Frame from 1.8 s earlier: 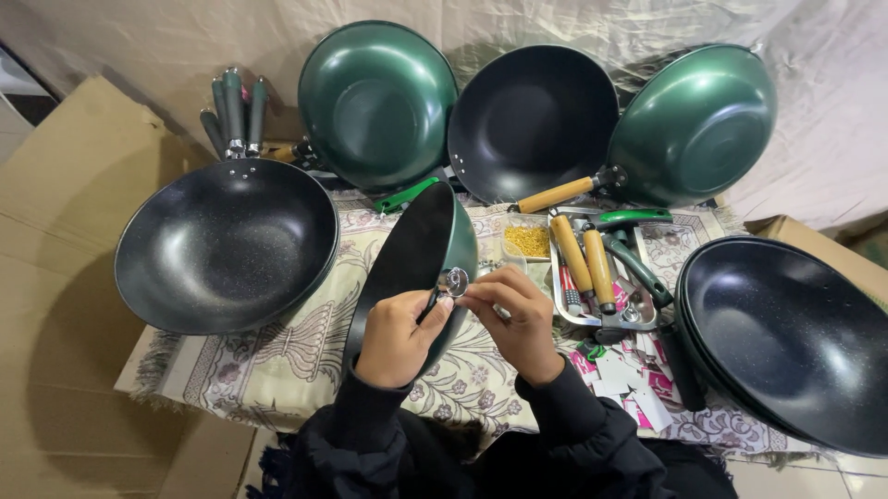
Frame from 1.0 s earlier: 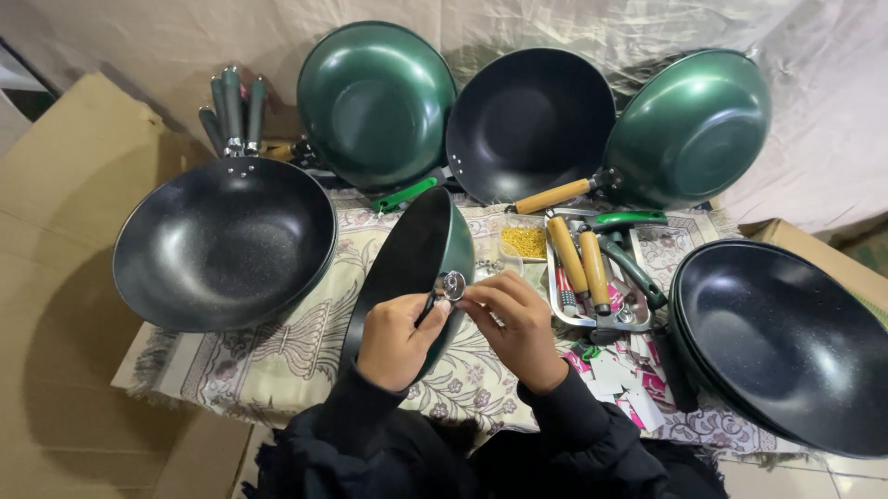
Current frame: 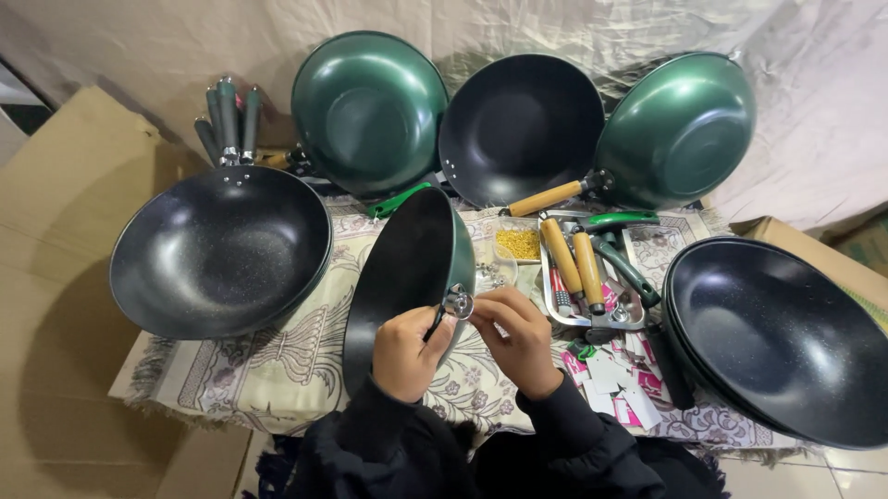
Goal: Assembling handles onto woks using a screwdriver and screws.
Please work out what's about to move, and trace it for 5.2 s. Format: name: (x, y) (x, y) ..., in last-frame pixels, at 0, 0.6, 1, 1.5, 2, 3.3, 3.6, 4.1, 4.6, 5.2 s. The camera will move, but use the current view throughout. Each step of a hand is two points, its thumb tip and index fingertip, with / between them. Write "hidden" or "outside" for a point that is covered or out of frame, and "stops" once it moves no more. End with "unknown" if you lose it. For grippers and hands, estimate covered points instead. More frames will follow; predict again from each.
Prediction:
right hand: (468, 306)/(464, 307) (467, 313)/(467, 305) (466, 314)/(470, 308) (466, 316)/(461, 309) (468, 314)/(465, 310) (467, 321)/(468, 317) stops

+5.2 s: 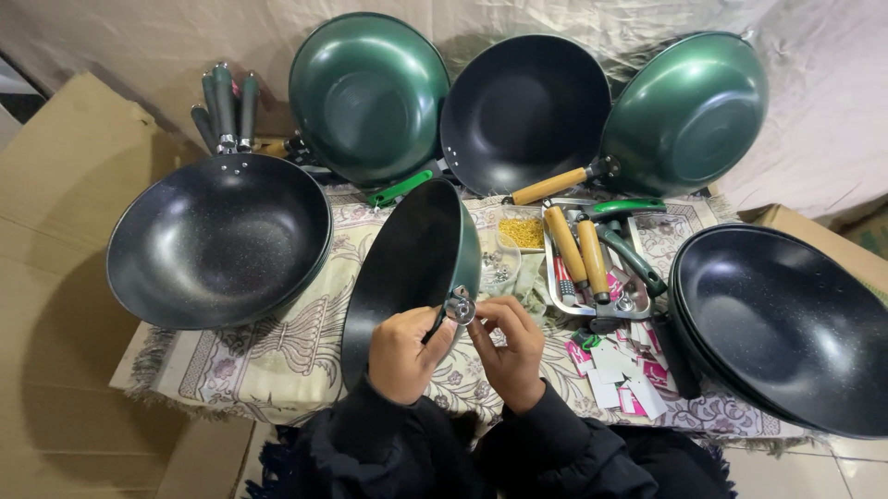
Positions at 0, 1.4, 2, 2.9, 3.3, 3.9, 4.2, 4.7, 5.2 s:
left hand: (459, 317)/(437, 353) (457, 316)/(433, 351) (453, 321)/(450, 331) (448, 319)/(446, 329) (446, 321)/(446, 330) (448, 318)/(429, 353) stops
right hand: (467, 312)/(470, 307) (472, 300)/(472, 296) (501, 250)/(497, 244) (486, 250)/(486, 251) (515, 213)/(510, 206) (533, 197)/(513, 195) (532, 205)/(515, 209) (467, 247)/(470, 239) (462, 255)/(465, 242)

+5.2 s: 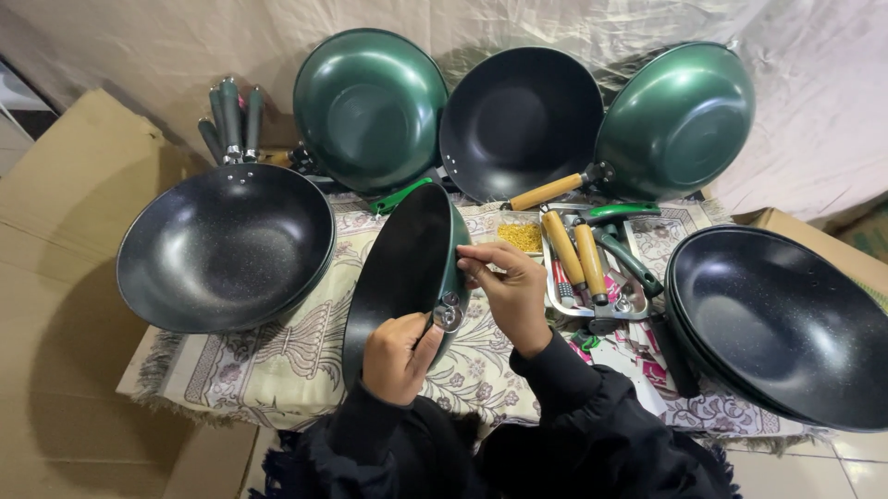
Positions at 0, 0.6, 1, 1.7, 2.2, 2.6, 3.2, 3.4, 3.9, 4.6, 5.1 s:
green wok with black interior and no handle: (405, 283) (407, 286) (406, 288) (406, 287) (408, 283) (412, 279) (414, 287) (411, 285) (396, 303) (408, 296) (403, 290)
chrome handle bracket: (447, 315) (447, 318) (446, 319) (443, 318) (435, 317) (429, 315) (428, 341) (421, 339) (483, 324) (502, 318) (497, 318)
left hand: (443, 320)/(425, 354) (445, 320)/(432, 355) (438, 335)/(439, 327) (436, 334)/(436, 327) (427, 331)/(425, 333) (425, 329)/(427, 334) (425, 355)/(425, 359) (415, 354)/(421, 337) (464, 337)/(464, 315) (487, 325)/(483, 303) (484, 325)/(480, 306)
right hand: (456, 260)/(459, 247) (455, 236)/(454, 218) (415, 277)/(414, 275) (440, 289)/(435, 302) (431, 287)/(428, 298) (423, 290)/(424, 288) (456, 294)/(435, 310) (441, 310)/(431, 309) (481, 309)/(472, 303) (518, 252)/(512, 240) (486, 262)/(490, 263)

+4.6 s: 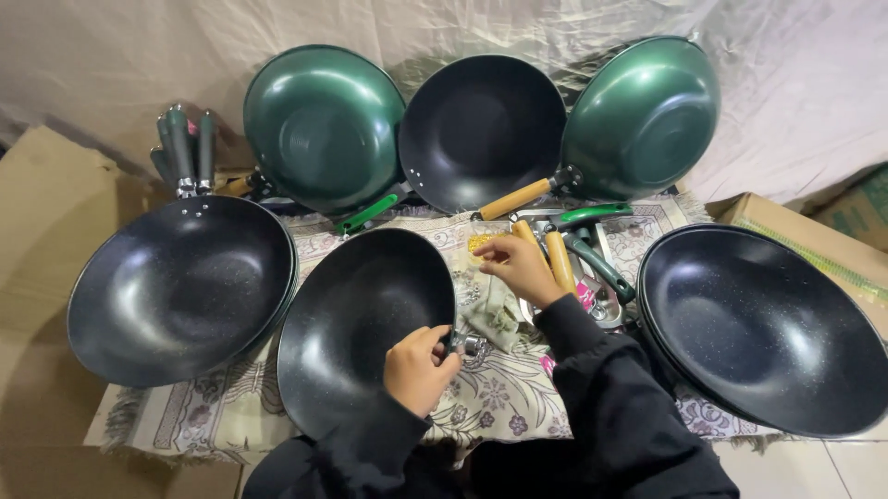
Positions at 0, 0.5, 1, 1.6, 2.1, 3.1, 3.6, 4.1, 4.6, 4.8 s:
right hand: (485, 270)/(478, 257) (459, 274)/(464, 274) (455, 272)/(459, 274) (473, 332)/(470, 321) (461, 333)/(460, 327) (461, 330)/(460, 325) (447, 340)/(450, 325) stops

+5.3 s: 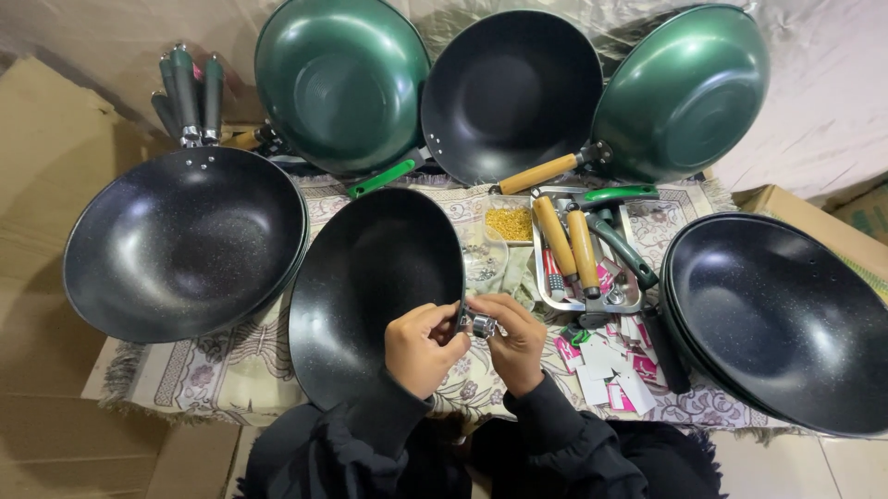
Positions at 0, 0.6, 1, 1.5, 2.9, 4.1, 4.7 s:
green wok with black interior and no handle: (376, 297) (375, 295) (375, 277) stops
chrome handle bracket: (480, 324) (476, 316) (480, 280) (477, 269) (471, 273) (475, 267) (479, 264)
left hand: (467, 333)/(461, 312) (465, 326)/(459, 307) (468, 295)/(460, 277) (466, 283)/(455, 266) (463, 286)/(452, 269) (455, 301)/(451, 260) (455, 303)/(452, 260)
right hand: (472, 310)/(468, 299) (469, 299)/(468, 293) (463, 273)/(469, 269) (472, 263)/(464, 253) stops

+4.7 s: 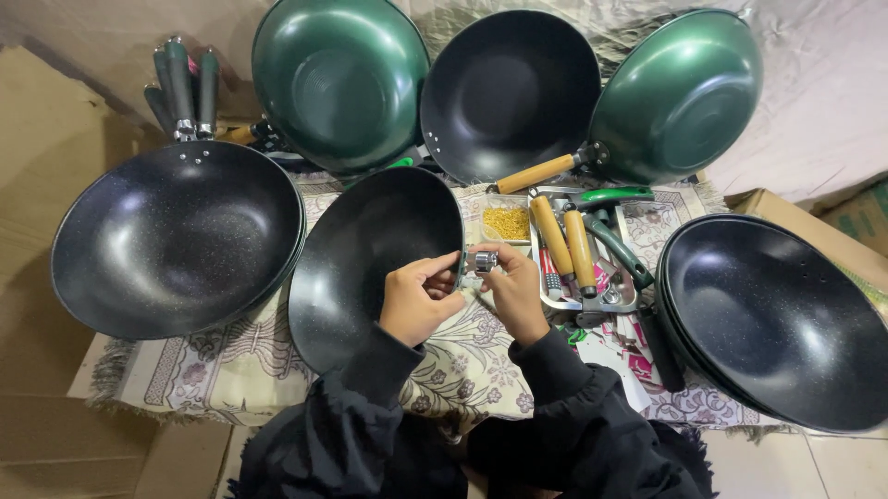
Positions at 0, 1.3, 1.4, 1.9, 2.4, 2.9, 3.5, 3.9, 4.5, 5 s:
left hand: (458, 299)/(456, 256) (457, 299)/(455, 246) (458, 299)/(457, 246) (454, 314)/(465, 247) (454, 301)/(456, 277) (451, 301)/(454, 280) (450, 302)/(453, 280) (450, 303)/(453, 283) (447, 310)/(448, 298) (454, 316)/(447, 314)
right hand: (476, 266)/(470, 252) (470, 268)/(469, 254) (470, 268)/(471, 254) (476, 263)/(477, 253) (476, 256)/(478, 251) (464, 248)/(465, 253) (470, 253)/(469, 256) (468, 242)/(477, 240) (458, 265)/(451, 257) (459, 285)/(453, 284)

